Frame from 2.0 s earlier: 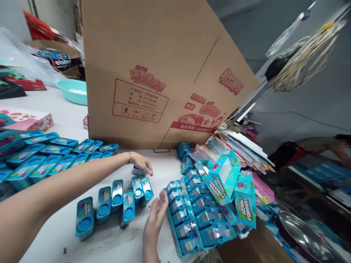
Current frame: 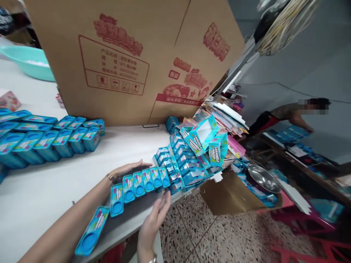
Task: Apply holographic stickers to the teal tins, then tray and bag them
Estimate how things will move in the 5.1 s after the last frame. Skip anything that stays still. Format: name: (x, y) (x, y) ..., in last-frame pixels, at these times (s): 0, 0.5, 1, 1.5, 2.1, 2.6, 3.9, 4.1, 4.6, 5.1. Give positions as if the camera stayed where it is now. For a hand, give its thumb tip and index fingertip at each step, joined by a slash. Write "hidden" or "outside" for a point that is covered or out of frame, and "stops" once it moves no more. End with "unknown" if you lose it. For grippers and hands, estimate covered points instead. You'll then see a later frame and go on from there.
teal candy tin: (92, 231) (103, 212) (74, 234) stops
teal candy tin: (117, 199) (116, 203) (96, 218) stops
teal candy tin: (128, 188) (128, 193) (113, 207) stops
teal candy tin: (139, 183) (135, 195) stops
teal candy tin: (148, 180) (146, 187) stops
row of five teal tins: (69, 141) (69, 141) (69, 141) (73, 149) (88, 153) (75, 212) (60, 244) stops
bunch of four teal tins: (71, 122) (71, 122) (71, 122) (71, 122) (71, 122) (71, 122) (71, 122) (70, 134) (69, 138) (72, 156)
left hand: (145, 163)/(153, 167) (120, 171)/(137, 177) (114, 169)/(128, 177) (24, 151)/outside (55, 171)/(47, 160) (98, 242)/(86, 214) outside (11, 143)/(17, 113) (32, 131)/(54, 125) (43, 153)/(65, 145)
right hand: (160, 204)/(168, 196) (84, 257)/(78, 239) outside (79, 130)/(89, 137) (89, 137)/(93, 138) outside (42, 165)/(37, 149) (91, 134)/(83, 121) (89, 130)/(58, 119) (91, 154)/(76, 138)

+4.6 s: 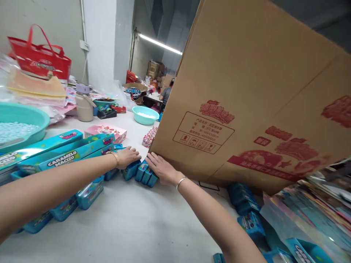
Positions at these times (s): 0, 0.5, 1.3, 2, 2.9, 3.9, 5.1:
bunch of four teal tins: (140, 172) (138, 198) (131, 258) outside outside stops
teal candy tin: (148, 183) (148, 183) (137, 184) outside outside stops
bunch of teal tins: (63, 207) (63, 207) (63, 207) (63, 207) (63, 207) (47, 225) outside
left hand: (127, 164)/(139, 161) (126, 190)/(141, 187) (123, 207)/(132, 199) (133, 253)/(139, 256) outside/(27, 238) (22, 238)/(7, 212) unknown
right hand: (159, 174)/(145, 159) (153, 206)/(149, 181) (139, 194)/(145, 170) (166, 236)/(165, 239) (105, 238)/(114, 215) (57, 253)/(52, 216) outside/(66, 239)

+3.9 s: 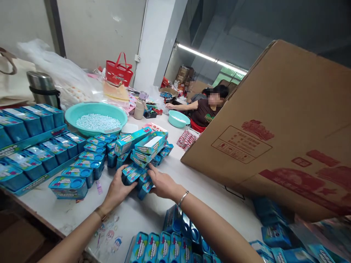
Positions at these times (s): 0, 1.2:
bunch of teal tins: (137, 179) (148, 206)
right hand: (149, 193)/(146, 174) (153, 205)/(157, 187)

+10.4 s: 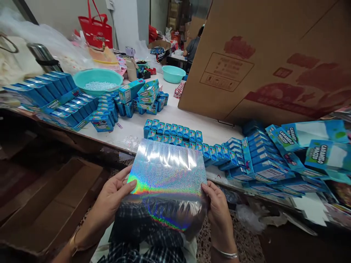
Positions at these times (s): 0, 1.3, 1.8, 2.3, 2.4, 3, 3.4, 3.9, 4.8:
holographic sticker sheet: (165, 190) (166, 178) (162, 193) (174, 201) (179, 198) (176, 196) (168, 184) (157, 178) (158, 181)
left hand: (139, 180)/(139, 162) (146, 173)/(144, 156) (151, 165)/(149, 167) (165, 153)/(172, 158) (164, 152)/(173, 160) (172, 158)/(173, 163) (161, 161)/(162, 168) (156, 152)/(155, 159) (151, 155)/(153, 163)
right hand: (201, 184)/(202, 188) (203, 181)/(203, 178) (197, 182)/(196, 177) (177, 163)/(179, 166) (178, 163)/(180, 166) (181, 161)/(182, 164) (190, 175)/(197, 179) (173, 152)/(172, 152) (154, 162)/(148, 157)

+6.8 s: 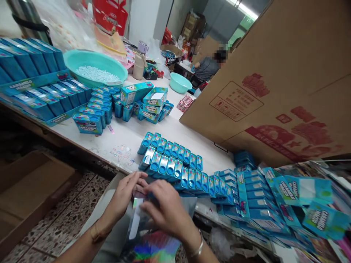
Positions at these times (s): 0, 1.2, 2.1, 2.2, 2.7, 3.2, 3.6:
holographic sticker sheet: (154, 237) (153, 218) (163, 210) (162, 213) (159, 242) (165, 236) (161, 227)
holographic sticker strip: hidden (154, 193) (155, 161) stops
left hand: (141, 172)/(146, 176) (146, 177)/(149, 180) (156, 170)/(153, 182) (156, 170)/(152, 183) (156, 198)/(156, 193) (161, 194)/(160, 190) (154, 183)/(157, 184)
right hand: (143, 198)/(142, 189) (162, 187)/(159, 192) (155, 157)/(155, 155) (156, 156)/(155, 154) (161, 206)/(159, 201) (167, 210)/(161, 204) (174, 179)/(172, 185)

